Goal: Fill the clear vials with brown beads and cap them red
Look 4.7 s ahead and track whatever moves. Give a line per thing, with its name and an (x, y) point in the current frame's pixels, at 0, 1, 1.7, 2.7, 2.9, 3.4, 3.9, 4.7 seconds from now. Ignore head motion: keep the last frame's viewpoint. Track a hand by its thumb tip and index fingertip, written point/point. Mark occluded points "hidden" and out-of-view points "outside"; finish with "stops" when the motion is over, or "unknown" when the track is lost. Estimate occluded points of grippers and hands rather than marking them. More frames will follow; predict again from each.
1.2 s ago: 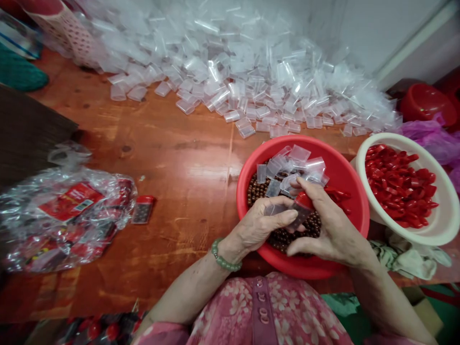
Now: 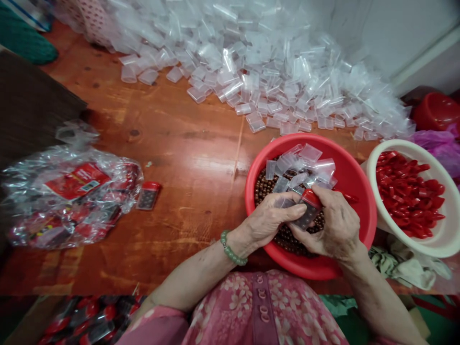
clear bead vial with red cap: (307, 208) (170, 184) stops
clear plastic vial: hidden (320, 199) (308, 203) (305, 208) (308, 204) (304, 192) (310, 193) (312, 204)
clear plastic vial: (285, 202) (153, 202) (282, 204) (284, 189) (287, 186) (283, 188) (289, 195) (290, 200)
left hand: (316, 208)/(309, 212) (180, 186)/(176, 172) (284, 210)/(293, 202) (305, 204)/(298, 198) (309, 201)/(309, 187) (313, 203)/(311, 190) (313, 202)/(312, 190) (317, 213)/(318, 205)
right hand: (291, 217)/(309, 184) (318, 208)/(313, 202) (317, 205)/(311, 205) (303, 221)/(294, 200) (308, 219)/(298, 195) (320, 203)/(314, 198) (347, 208)/(341, 206) (351, 216)/(342, 214)

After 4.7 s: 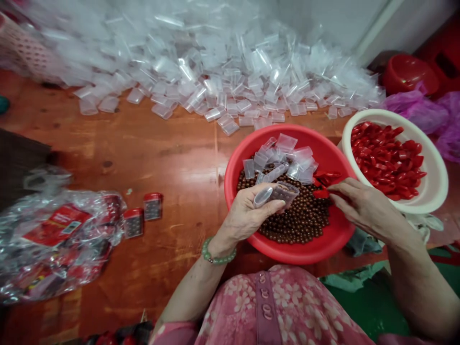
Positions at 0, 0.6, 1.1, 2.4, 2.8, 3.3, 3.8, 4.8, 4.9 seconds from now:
clear plastic vial: (285, 195) (282, 194) (278, 189) (282, 191) (282, 191) (278, 187) (279, 188) (154, 216) (129, 222)
red vial cap: (321, 194) (296, 204) (294, 194) (289, 177) (290, 180) (283, 178) (282, 176) (158, 204) (140, 215)
clear plastic vial: (264, 196) (261, 192) (258, 187) (264, 194) (265, 194) (263, 190) (263, 188) (141, 228) (116, 239)
left hand: (290, 202)/(292, 194) (286, 200)/(288, 192) (282, 191)/(284, 182) (285, 198)/(286, 196) (287, 194)/(284, 199) (284, 192)/(280, 197) (286, 191)/(289, 189) (157, 219)/(155, 214) (141, 224)/(133, 214)
right hand: (332, 196)/(325, 195) (307, 199)/(305, 196) (303, 206)/(301, 204) (284, 182)/(281, 165) (289, 187)/(279, 169) (271, 201)/(272, 162) (268, 203)/(276, 166) (313, 180)/(308, 163) (312, 182)/(307, 173)

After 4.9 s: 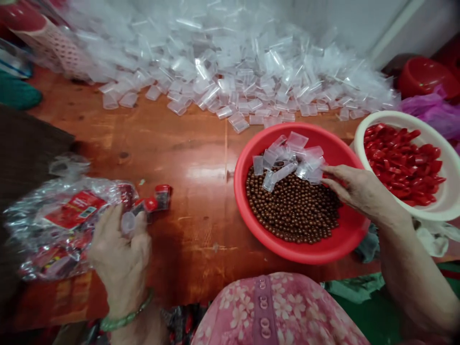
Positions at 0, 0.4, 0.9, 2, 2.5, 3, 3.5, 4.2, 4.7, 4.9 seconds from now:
clear plastic vial: (129, 223) (273, 198) (291, 201) (287, 203) (285, 203) (292, 188) (284, 188) (277, 190) (287, 195) (285, 197)
red vial cap: hidden hidden hidden hidden hidden hidden hidden (345, 181) (331, 181) (331, 180)
left hand: (152, 211)/(146, 201) (296, 204)/(292, 191) (291, 215)/(292, 169) (262, 185)/(269, 177) (263, 188)/(272, 179) (283, 203)/(288, 168) (292, 198)/(289, 167) (293, 198)/(291, 185) (299, 204)/(295, 191) (297, 206)/(295, 193)
right hand: (323, 180)/(317, 171) (285, 214)/(271, 183) (287, 209)/(283, 207) (297, 204)/(290, 207) (284, 214)/(273, 202) (289, 202)/(277, 185) (291, 205)/(275, 193) (340, 171)/(328, 167) (337, 190)/(336, 188) (338, 188)/(335, 189)

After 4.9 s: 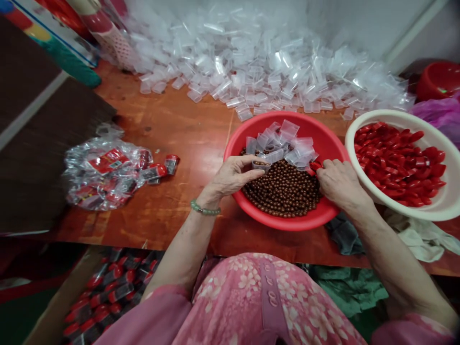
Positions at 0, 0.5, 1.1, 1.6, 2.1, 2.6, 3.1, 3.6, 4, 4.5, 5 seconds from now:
clear plastic vial: (259, 167) (261, 166) (254, 159) (263, 163) (269, 166) (275, 172) (276, 177) (278, 179) (278, 181) (253, 170) (150, 159)
red vial cap: (316, 168) (308, 168) (259, 177) (274, 170) (292, 164) (276, 155) (277, 165) (278, 165) (278, 169) (253, 157) (159, 152)
left hand: (268, 173)/(271, 167) (264, 174)/(266, 170) (256, 162)/(259, 159) (265, 158)/(270, 154) (270, 161)/(274, 159) (273, 170)/(272, 174) (272, 173)/(271, 179) (274, 172)/(271, 179) (277, 173)/(274, 181) (237, 157)/(245, 163) (175, 153)/(166, 133)
right hand: (321, 175)/(321, 178) (316, 173)/(317, 176) (265, 188)/(259, 189) (272, 173)/(272, 165) (288, 162)/(293, 152) (276, 158)/(266, 140) (270, 171)/(262, 149) (261, 180)/(267, 143) (263, 182)/(263, 151) (261, 174)/(259, 135) (267, 163)/(263, 157)

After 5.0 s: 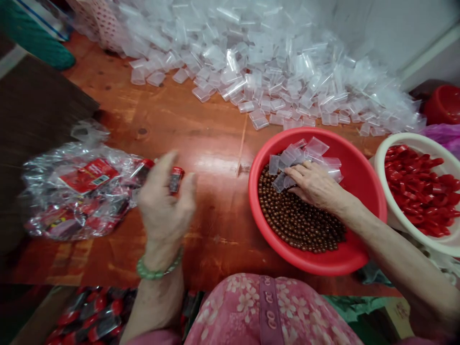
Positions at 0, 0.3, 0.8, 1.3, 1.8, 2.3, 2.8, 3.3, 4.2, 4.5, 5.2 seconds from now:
clear plastic vial: (291, 179) (297, 180) (313, 207) (310, 197) (323, 196) (301, 202) (320, 182) (321, 183) (290, 215) (290, 211) (314, 192)
clear plastic vial: (280, 182) (285, 184) (297, 194) (294, 192) (295, 193) (282, 181) (298, 194) (297, 196) hidden hidden hidden
left hand: (195, 179)/(184, 154) (294, 192)/(289, 177) (296, 190)/(303, 179) (299, 199)/(307, 181) (310, 208)/(307, 187) (302, 198)/(297, 204) (313, 206)/(308, 192) (304, 205)/(306, 193) (306, 175)/(294, 172) (311, 173)/(296, 154) (296, 172)/(298, 168)
right hand: (291, 184)/(286, 176) (292, 185)/(288, 176) (303, 204)/(299, 182) (306, 206)/(300, 186) (320, 208)/(322, 185) (310, 200)/(305, 191) (316, 197)/(321, 171) (320, 188)/(316, 173) (288, 215)/(276, 212) (289, 226)/(278, 208) (312, 207)/(304, 185)

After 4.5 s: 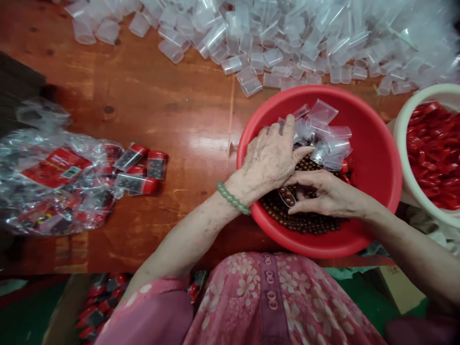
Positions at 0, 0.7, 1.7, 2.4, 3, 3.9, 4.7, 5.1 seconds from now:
clear plastic vial: (287, 196) (316, 173) (312, 177) (302, 170) (296, 157) (303, 167) (305, 175) (305, 174)
left hand: (313, 148)/(295, 124) (293, 149)/(298, 144) (313, 193)/(325, 167) (304, 181)/(317, 159) (303, 173)/(304, 125) (305, 185)/(321, 151) (307, 188)/(324, 165) (304, 187)/(322, 168)
right hand: (286, 212)/(274, 192) (313, 192)/(304, 165) (316, 190)/(307, 167) (301, 198)/(296, 150) (314, 197)/(335, 118) (313, 184)/(308, 161) (316, 192)/(317, 174) (314, 192)/(335, 190)

